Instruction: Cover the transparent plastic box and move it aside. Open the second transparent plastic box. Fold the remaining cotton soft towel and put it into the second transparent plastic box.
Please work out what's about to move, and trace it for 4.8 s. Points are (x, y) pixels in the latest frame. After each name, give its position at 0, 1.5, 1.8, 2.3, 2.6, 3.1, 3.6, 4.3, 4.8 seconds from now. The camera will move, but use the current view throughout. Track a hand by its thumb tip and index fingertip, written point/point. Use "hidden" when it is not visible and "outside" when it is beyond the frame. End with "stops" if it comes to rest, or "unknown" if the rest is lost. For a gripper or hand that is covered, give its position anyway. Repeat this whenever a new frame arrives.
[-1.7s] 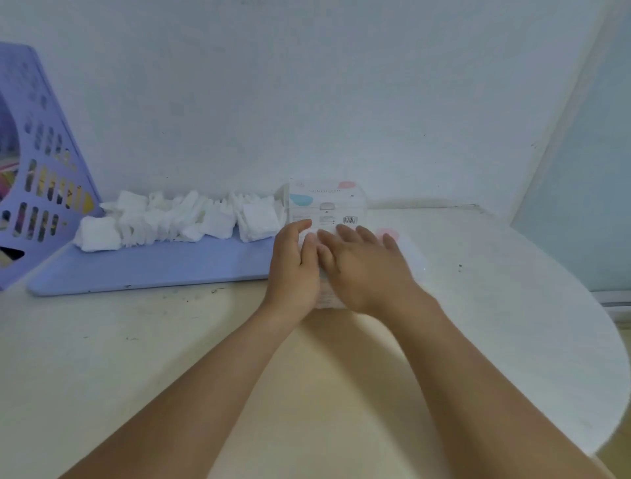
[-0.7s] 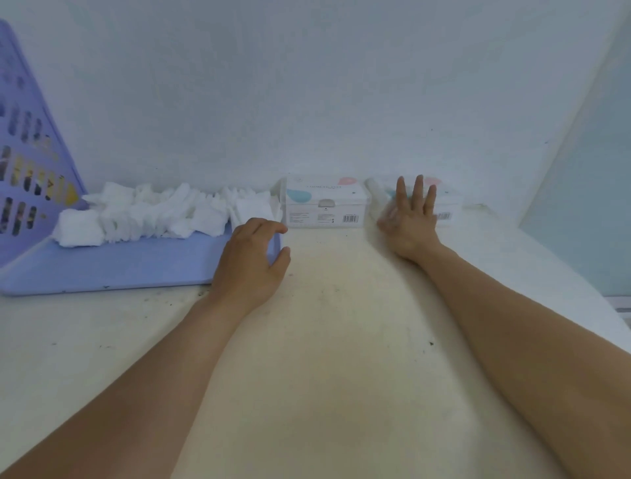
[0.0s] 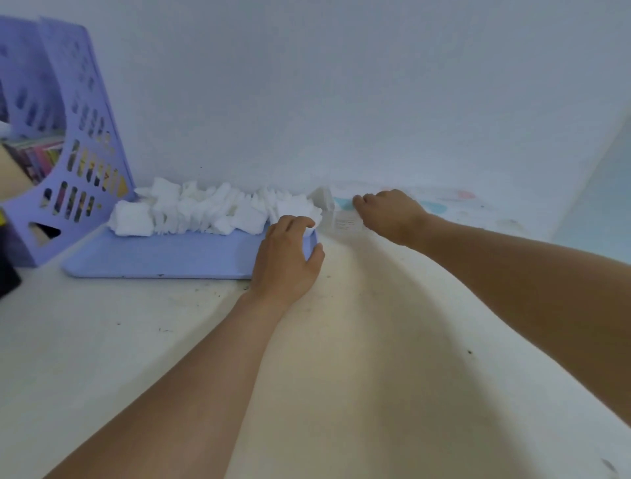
transparent plastic box with pink and blue label: (365, 210) (391, 265) (388, 258) stops
stack of white cotton pads: (294, 207) (294, 207) (294, 207) (285, 219) (289, 216) (262, 220) (239, 223) (318, 231) (317, 229)
left hand: (317, 245)/(312, 225) (373, 284)/(362, 260) (255, 222)/(260, 216) (263, 241)/(263, 225) (264, 235)/(256, 222) (263, 196)/(268, 206) (217, 192)/(256, 206) (323, 222)/(331, 212) (309, 200)/(333, 214)
right hand: (375, 209)/(366, 200) (365, 239)/(403, 271) (334, 203)/(338, 214) (274, 223)/(300, 220) (279, 208)/(299, 213) (253, 230)/(273, 227) (307, 224)/(318, 220) (324, 202)/(317, 207) (317, 207)/(310, 209)

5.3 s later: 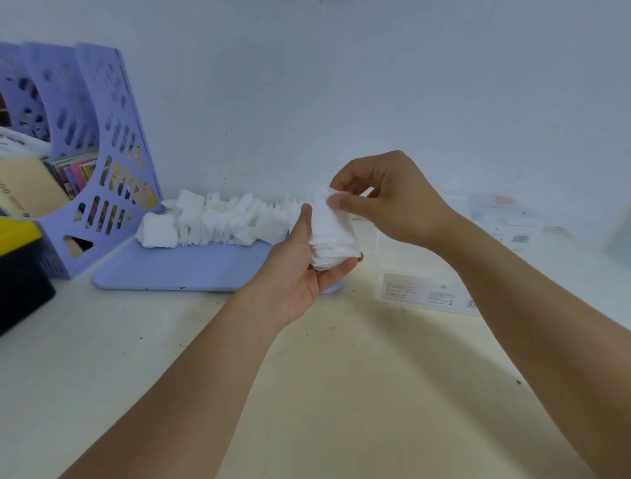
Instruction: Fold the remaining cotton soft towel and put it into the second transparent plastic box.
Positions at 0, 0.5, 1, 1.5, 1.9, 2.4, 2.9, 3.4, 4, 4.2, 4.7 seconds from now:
stack of white cotton pads: (332, 235) (335, 237) (335, 237) (335, 230) (332, 233) (334, 226) (323, 237) (313, 243) (310, 241) (315, 246) (319, 234)
left hand: (314, 206)/(342, 220) (307, 204)/(342, 221) (306, 206)/(341, 224) (323, 211)/(348, 216) (328, 210)/(352, 208) (327, 202)/(349, 211) (337, 218)/(348, 216) (342, 230)/(351, 220) (348, 240)/(350, 220) (344, 260)/(354, 241) (324, 249)/(331, 225)
right hand: (333, 201)/(334, 199) (339, 209)/(331, 212) (326, 236)/(319, 208) (349, 224)/(331, 202) (337, 284)/(303, 194) (323, 268)/(308, 178) (314, 278)/(299, 174) (308, 288)/(291, 179) (300, 281)/(284, 193) (327, 281)/(295, 203) (330, 238)/(307, 209)

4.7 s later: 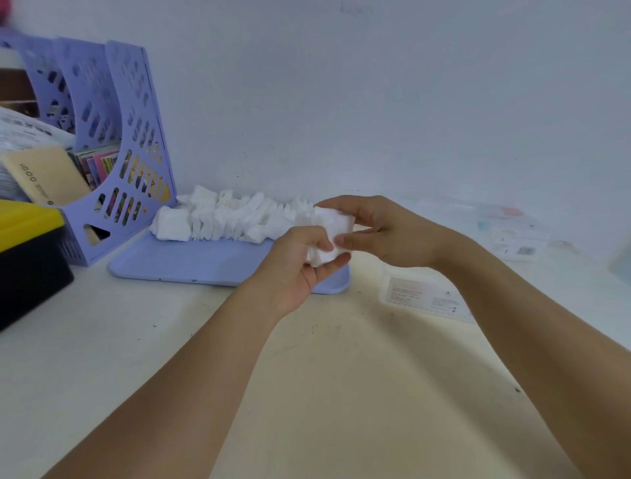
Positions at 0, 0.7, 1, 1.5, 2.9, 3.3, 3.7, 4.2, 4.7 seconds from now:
transparent plastic box with pink and blue label: (437, 286) (437, 286) (437, 286) (437, 286) (415, 278) (413, 275) (416, 263) stops
stack of white cotton pads: (330, 235) (324, 232) (311, 237) (318, 239) (453, 269) (457, 276) (449, 261) stops
small stack of white cotton pads: (279, 225) (279, 225) (279, 225) (279, 225) (279, 225) (279, 225) (281, 225) (283, 225) (278, 212)
left hand: (333, 250)/(341, 227) (329, 224)/(321, 209) (294, 216)/(310, 217) (302, 225)/(320, 216) (397, 290)/(383, 290) (392, 287)/(380, 286) (337, 219)/(336, 216) (244, 249)/(250, 224) (272, 217)/(252, 212)
right hand: (340, 240)/(319, 211) (323, 201)/(319, 196) (297, 238)/(306, 206) (300, 219)/(321, 192) (421, 268)/(449, 236) (437, 271)/(449, 283) (368, 220)/(370, 224) (276, 236)/(294, 222) (283, 223)/(292, 227)

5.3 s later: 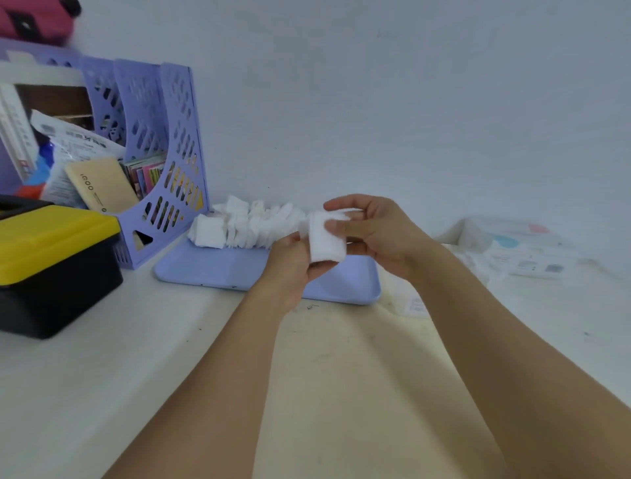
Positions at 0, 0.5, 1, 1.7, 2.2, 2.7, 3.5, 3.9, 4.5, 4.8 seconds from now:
small stack of white cotton pads: (327, 236) (327, 240) (305, 255) (245, 247) (256, 243) (232, 237) (225, 236) (224, 236) (229, 236) (231, 236)
loose bunch of white cotton pads: (280, 225) (280, 225) (280, 225) (280, 225) (280, 225) (272, 234) (269, 237) (269, 237) (274, 242) (289, 242)
left hand: (327, 234)/(331, 226) (313, 221)/(337, 226) (318, 255)/(329, 262) (244, 254)/(233, 263) (260, 247)/(263, 245) (234, 243)/(237, 237) (228, 241)/(228, 234) (229, 241)/(229, 233) (232, 241)/(230, 234) (233, 242)/(235, 236)
right hand: (329, 228)/(325, 213) (325, 232)/(328, 217) (298, 279)/(290, 223) (301, 233)/(294, 243) (295, 225)/(309, 247) (265, 229)/(279, 237) (263, 236)/(275, 238) (257, 237)/(270, 239) (264, 243)/(273, 238) (289, 246)/(296, 237)

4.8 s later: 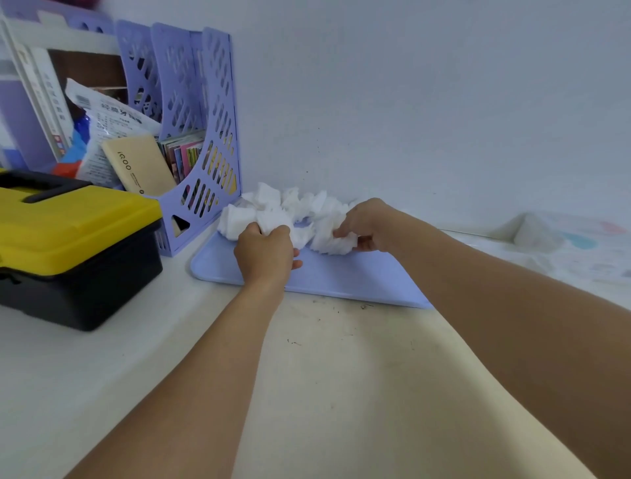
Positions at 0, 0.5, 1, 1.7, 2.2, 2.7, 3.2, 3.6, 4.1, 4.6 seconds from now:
small stack of white cotton pads: (278, 225) (321, 247) (367, 263) (398, 289) (384, 273) (369, 251) (375, 250) (378, 248) (389, 250) (394, 252)
loose bunch of white cotton pads: (333, 233) (358, 249) (401, 225) (412, 265) (428, 229) (416, 279) (435, 292) stops
left hand: (278, 231)/(279, 225) (326, 244)/(321, 233) (371, 249)/(382, 247) (399, 262)/(422, 266) (388, 251)/(407, 261) (366, 237)/(384, 249) (372, 241)/(386, 241) (386, 248)/(389, 245) (374, 239)/(394, 246) (376, 240)/(401, 249)
right hand: (335, 237)/(340, 227) (332, 227)/(350, 240) (401, 211)/(390, 213) (397, 256)/(389, 254) (421, 221)/(402, 220) (418, 264)/(409, 261) (404, 233)/(412, 240) (402, 233)/(399, 235) (399, 229)/(383, 224) (390, 245)/(386, 241)

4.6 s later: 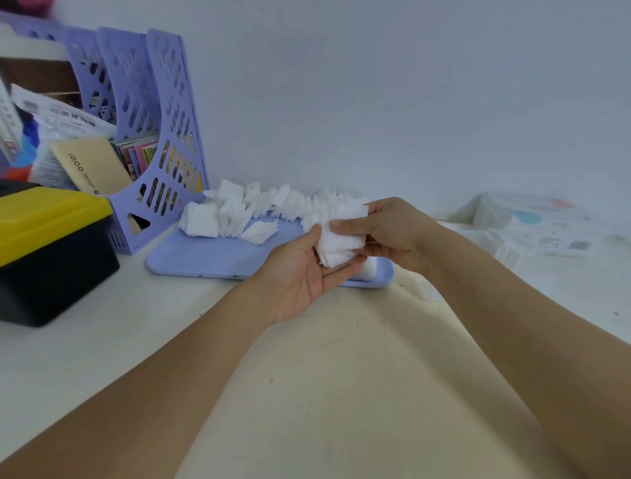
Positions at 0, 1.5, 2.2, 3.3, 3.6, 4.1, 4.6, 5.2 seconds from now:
small stack of white cotton pads: (340, 235) (335, 234) (335, 234) (341, 217) (345, 235) (339, 231) (333, 235) (290, 217)
loose bunch of white cotton pads: (366, 270) (366, 270) (366, 270) (366, 270) (366, 270) (366, 270) (366, 270) (349, 257)
left hand: (321, 224)/(349, 233) (316, 224)/(342, 230) (317, 229)/(338, 232) (328, 252)/(345, 232) (331, 248)/(350, 238) (323, 231)/(339, 230) (332, 235)/(346, 236) (283, 214)/(285, 211)
right hand: (332, 228)/(334, 225) (348, 221)/(355, 219) (350, 221)/(355, 218) (359, 197)/(350, 193) (348, 226)/(340, 225) (348, 224)/(349, 201) (324, 190)/(316, 204) (344, 248)/(356, 257)

